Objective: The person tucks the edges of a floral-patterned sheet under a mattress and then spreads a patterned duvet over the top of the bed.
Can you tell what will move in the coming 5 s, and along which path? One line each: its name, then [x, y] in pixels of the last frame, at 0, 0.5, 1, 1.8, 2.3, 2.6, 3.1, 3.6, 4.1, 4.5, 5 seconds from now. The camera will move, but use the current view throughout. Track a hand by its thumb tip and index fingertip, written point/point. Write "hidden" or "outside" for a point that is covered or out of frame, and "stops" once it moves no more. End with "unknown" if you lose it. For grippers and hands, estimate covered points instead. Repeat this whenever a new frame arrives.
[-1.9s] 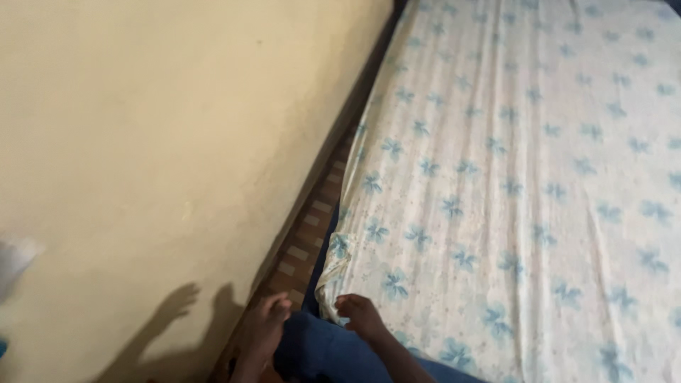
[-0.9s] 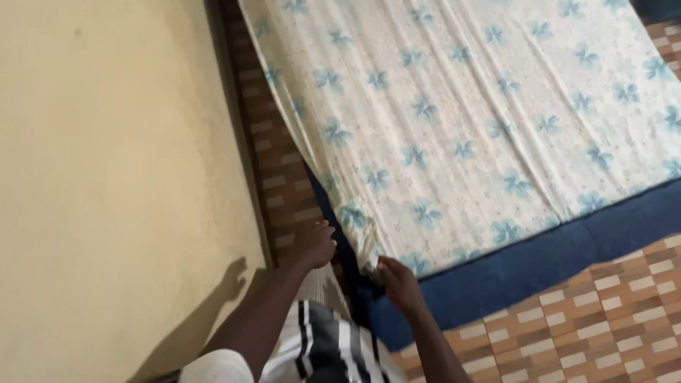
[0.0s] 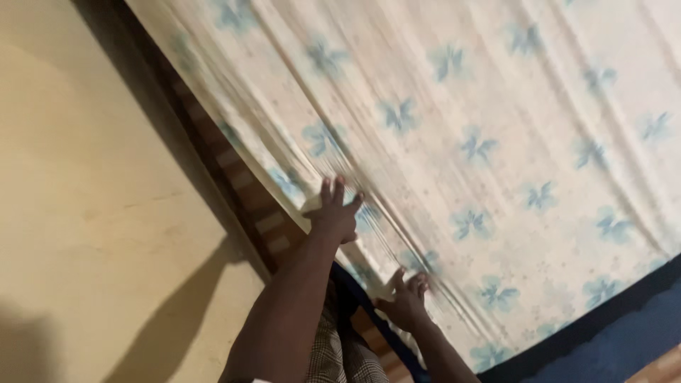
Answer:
white bed sheet with blue flowers: [447, 138] [463, 101] [441, 60] [441, 60] [441, 60] [379, 54] [365, 7] [414, 106] stops
left hand: [348, 233]/[362, 193] [273, 162]/[264, 179] [239, 237]/[237, 238] [262, 153]/[242, 129] [284, 179]/[249, 125] [296, 194]/[264, 140] [227, 59]/outside [211, 46]/outside [271, 190]/[266, 152] [325, 296]/[339, 258] [269, 330]/[287, 293]
right hand: [374, 300]/[403, 264] [355, 324]/[362, 311] [391, 267]/[399, 256] [320, 198]/[333, 181] [339, 210]/[370, 203] [333, 230]/[343, 231] [293, 122]/[319, 76] [284, 103]/[313, 89] [356, 302]/[382, 292] [341, 366]/[357, 356] outside

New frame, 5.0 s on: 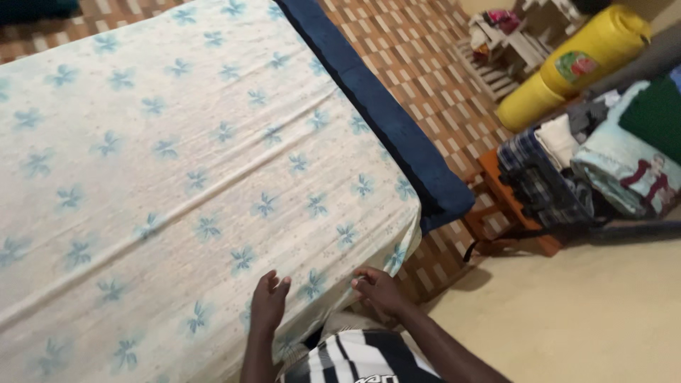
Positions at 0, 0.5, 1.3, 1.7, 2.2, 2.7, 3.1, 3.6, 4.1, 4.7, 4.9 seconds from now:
white bed sheet with blue flowers: [191, 186] [191, 186] [191, 186] [316, 182] [311, 203] [303, 218] [325, 207] [323, 198] [330, 168] [319, 167] [318, 165]
left hand: [287, 277]/[273, 270] [322, 260]/[316, 264] [363, 223]/[367, 226] [404, 254]/[395, 262] [402, 249]/[383, 249] [395, 237]/[382, 234] [385, 223]/[371, 222] [397, 240]/[382, 234] [373, 228]/[362, 227] [368, 225]/[357, 223] [369, 244]/[358, 242]
right hand: [354, 282]/[354, 275] [397, 260]/[402, 269] [426, 203]/[429, 205] [445, 201]/[444, 196] [415, 233]/[395, 222] [399, 238]/[384, 228] [422, 245]/[404, 231] [401, 234]/[379, 226] [400, 238]/[381, 232] [401, 227]/[384, 220] [401, 217]/[388, 218]

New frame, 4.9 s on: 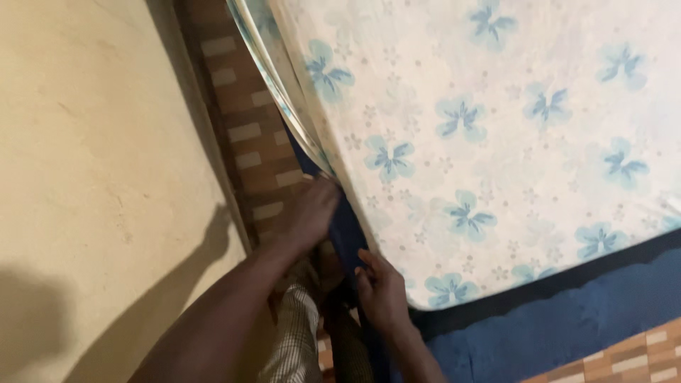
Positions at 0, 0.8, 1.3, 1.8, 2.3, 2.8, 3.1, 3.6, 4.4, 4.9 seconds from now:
white bed sheet with blue flowers: [479, 138] [479, 109] [463, 93] [456, 91] [460, 26] [434, 7] [445, 3] outside outside outside
left hand: [326, 209]/[335, 196] [324, 153]/[331, 147] [282, 112]/[289, 100] [297, 87]/[301, 76] [280, 70]/[292, 57] [267, 51]/[282, 39] [282, 71]/[292, 58] [235, 14]/[257, 4] [258, 16]/[268, 16] outside
right hand: [360, 276]/[364, 254] [321, 194]/[329, 173] [268, 147]/[291, 110] [265, 125]/[288, 91] [266, 116]/[296, 80] [251, 68]/[282, 42] [264, 91]/[280, 62] [242, 61]/[280, 13] [246, 47]/[284, 31] [223, 21]/outside

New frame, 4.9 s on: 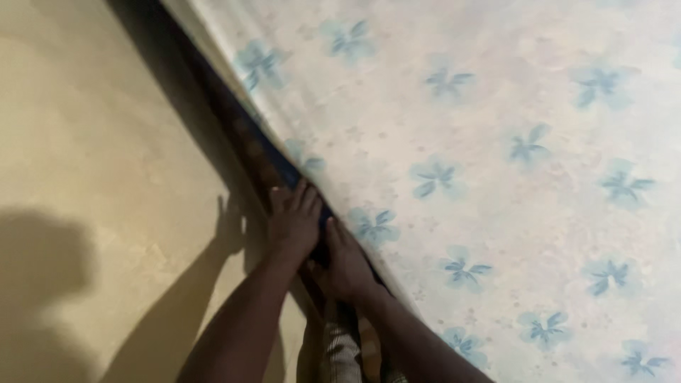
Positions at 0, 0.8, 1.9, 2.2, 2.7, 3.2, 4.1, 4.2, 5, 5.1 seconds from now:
white bed sheet with blue flowers: [479, 170] [484, 129] [442, 63] [449, 36] [407, 28] [410, 24] outside outside outside outside
left hand: [316, 220]/[319, 197] [344, 236]/[348, 235] [306, 180]/[302, 168] [296, 182]/[309, 168] [271, 151]/[270, 142] [288, 128]/[282, 99] [260, 120]/[277, 120] [222, 77]/[238, 64] [213, 22]/[224, 16] outside
right hand: [315, 268]/[335, 222] [335, 254]/[345, 229] [292, 221]/[308, 181] [294, 229]/[304, 195] [254, 201]/[273, 147] [263, 178]/[278, 145] [273, 176]/[289, 152] [268, 171]/[289, 142] [204, 72]/[213, 37] [199, 53]/[208, 29]

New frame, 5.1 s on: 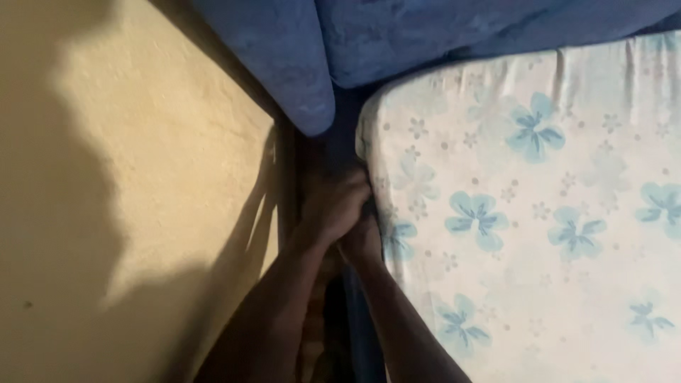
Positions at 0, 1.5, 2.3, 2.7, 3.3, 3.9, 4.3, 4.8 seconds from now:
white bed sheet with blue flowers: [527, 213] [567, 186] [568, 169] [561, 172] [523, 253] [555, 328] outside outside
left hand: [350, 199]/[360, 181] [365, 206]/[347, 194] [354, 187]/[322, 178] [355, 187]/[311, 178] [348, 163]/[315, 149] [337, 287]/[321, 264] [340, 278]/[322, 254] [336, 275]/[336, 252]
right hand: [336, 225]/[349, 204] [338, 111]/[367, 97] [356, 104]/[388, 70] [480, 126]/[518, 97] [451, 335]/[485, 316] [453, 281]/[489, 262] outside outside

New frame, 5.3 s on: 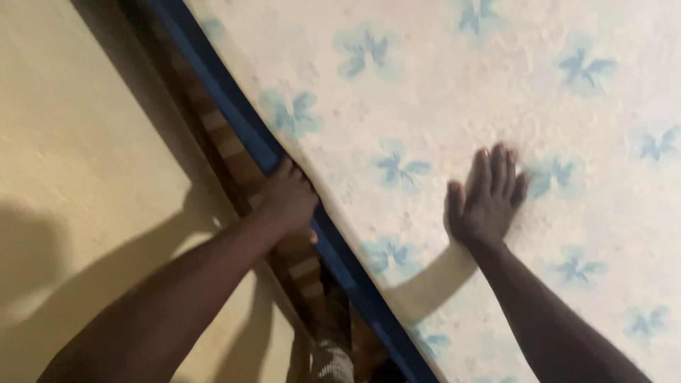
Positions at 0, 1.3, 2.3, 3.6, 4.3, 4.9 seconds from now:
white bed sheet with blue flowers: [458, 138] [513, 277] [549, 308] [616, 296] outside outside
left hand: [312, 247]/[315, 185] outside/[351, 378] outside outside/[553, 366] outside outside
right hand: [456, 184]/[486, 153] [492, 370]/[521, 347] outside outside outside outside

